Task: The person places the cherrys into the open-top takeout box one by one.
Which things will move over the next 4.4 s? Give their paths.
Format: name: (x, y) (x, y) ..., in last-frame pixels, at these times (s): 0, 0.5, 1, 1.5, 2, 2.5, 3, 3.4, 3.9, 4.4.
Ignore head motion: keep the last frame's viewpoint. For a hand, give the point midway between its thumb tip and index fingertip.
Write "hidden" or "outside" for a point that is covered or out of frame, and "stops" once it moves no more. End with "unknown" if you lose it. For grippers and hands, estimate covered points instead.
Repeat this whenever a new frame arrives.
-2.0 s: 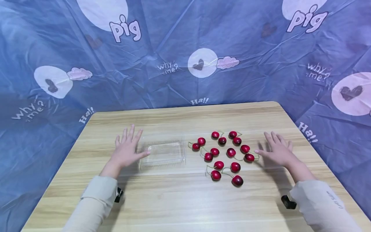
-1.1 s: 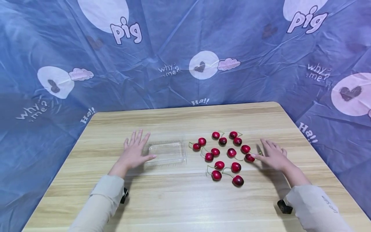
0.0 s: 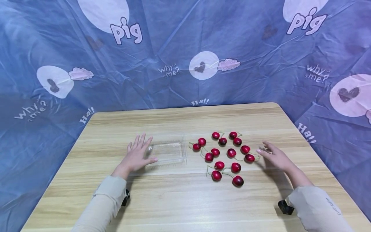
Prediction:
pair of red cherries joined at the stems: (248, 154) (248, 154) (248, 154) (248, 154) (247, 154) (249, 154) (251, 151) (249, 148) (244, 145) (232, 146)
right hand: (267, 146) (270, 146) (268, 150) (266, 152) (265, 154) (267, 153) (270, 150) (269, 147) (263, 144) (250, 144)

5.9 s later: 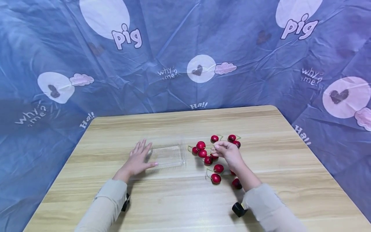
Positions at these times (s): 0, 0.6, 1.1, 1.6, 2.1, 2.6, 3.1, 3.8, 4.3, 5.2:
pair of red cherries joined at the stems: (202, 150) (194, 148) (188, 150) (183, 151) (178, 150) (175, 150) (172, 151) (165, 153) (161, 156) (155, 157)
right hand: (218, 147) (210, 144) (204, 146) (198, 146) (192, 146) (187, 145) (183, 146) (175, 148) (169, 150) (165, 154)

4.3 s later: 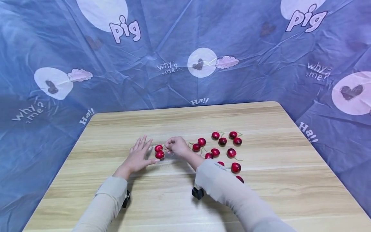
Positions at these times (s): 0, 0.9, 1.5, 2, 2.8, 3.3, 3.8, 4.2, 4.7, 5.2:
pair of red cherries joined at the stems: (159, 152) (154, 154) stops
right hand: (168, 147) (164, 150) (161, 151) (165, 149) (176, 143) (184, 140) (193, 137) (198, 140) (205, 146) (208, 153)

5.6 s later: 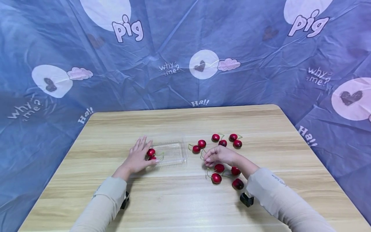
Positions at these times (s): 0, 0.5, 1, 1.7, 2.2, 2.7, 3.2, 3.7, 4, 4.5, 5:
pair of red cherries joined at the stems: (218, 173) (218, 173) (218, 174) (215, 173) (209, 172) (202, 165) (194, 161) (187, 158) (184, 155) (180, 151) (176, 150)
right hand: (209, 161) (210, 167) (210, 171) (210, 167) (207, 161) (203, 153) (197, 147) (191, 144) (190, 142) (187, 139) (183, 137)

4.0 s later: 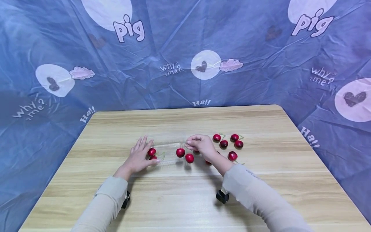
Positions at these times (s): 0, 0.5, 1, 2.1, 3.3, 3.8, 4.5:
pair of red cherries joined at the stems: (185, 155) (181, 152) (177, 150) (169, 148) (164, 152) (163, 155) (162, 155)
right hand: (191, 142) (188, 140) (184, 138) (177, 136) (172, 142) stops

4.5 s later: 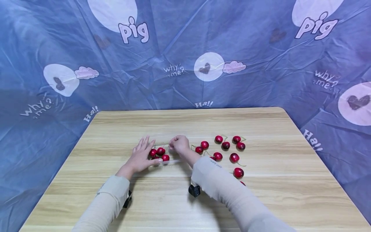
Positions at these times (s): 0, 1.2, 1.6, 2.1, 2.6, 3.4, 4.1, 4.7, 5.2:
right hand: (173, 143) (186, 145) (194, 145) (207, 144) (220, 142) (238, 140) (252, 136) (254, 135) (253, 138)

